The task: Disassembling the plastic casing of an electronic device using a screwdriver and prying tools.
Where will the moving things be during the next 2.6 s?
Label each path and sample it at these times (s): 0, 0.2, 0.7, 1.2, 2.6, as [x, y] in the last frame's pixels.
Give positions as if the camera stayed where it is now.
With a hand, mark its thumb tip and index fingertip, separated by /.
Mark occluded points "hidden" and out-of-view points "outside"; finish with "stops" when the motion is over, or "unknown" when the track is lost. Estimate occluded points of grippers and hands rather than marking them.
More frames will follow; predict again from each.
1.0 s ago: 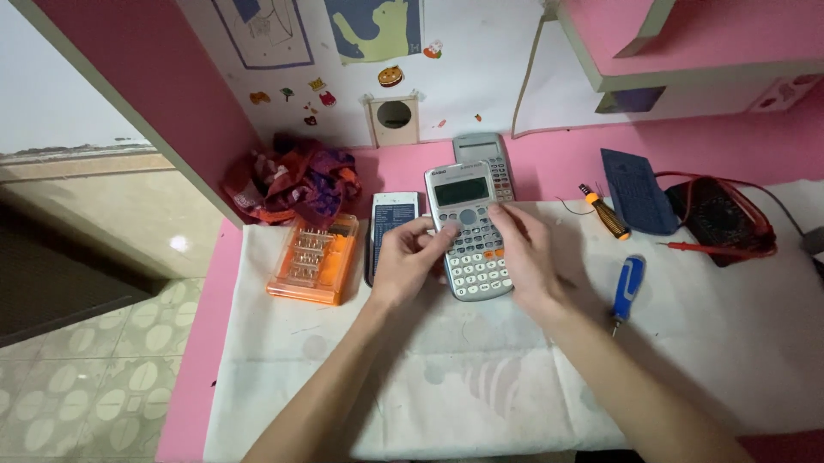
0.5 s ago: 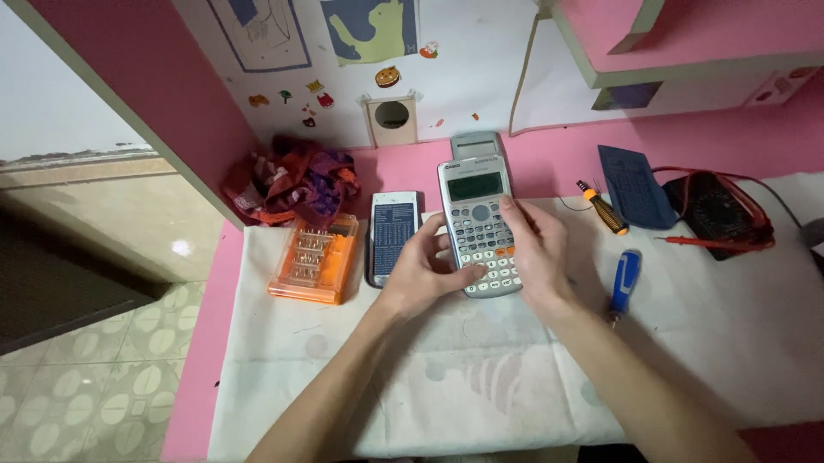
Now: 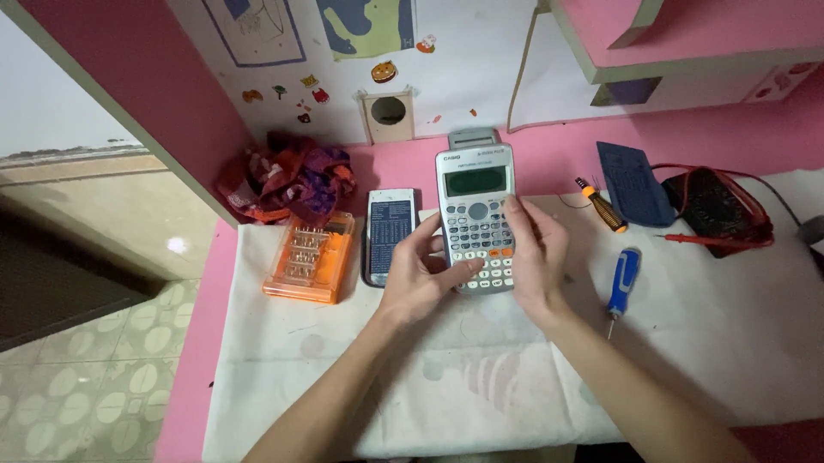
left hand: [487, 267]/[470, 211] [478, 257]/[465, 214] [469, 245]/[459, 216] [464, 245]/[455, 219] [442, 240]/[436, 225]
right hand: [504, 193]/[486, 206] [507, 197]/[488, 204] [495, 194]/[485, 189] [477, 219]/[524, 173] [511, 201]/[498, 193]

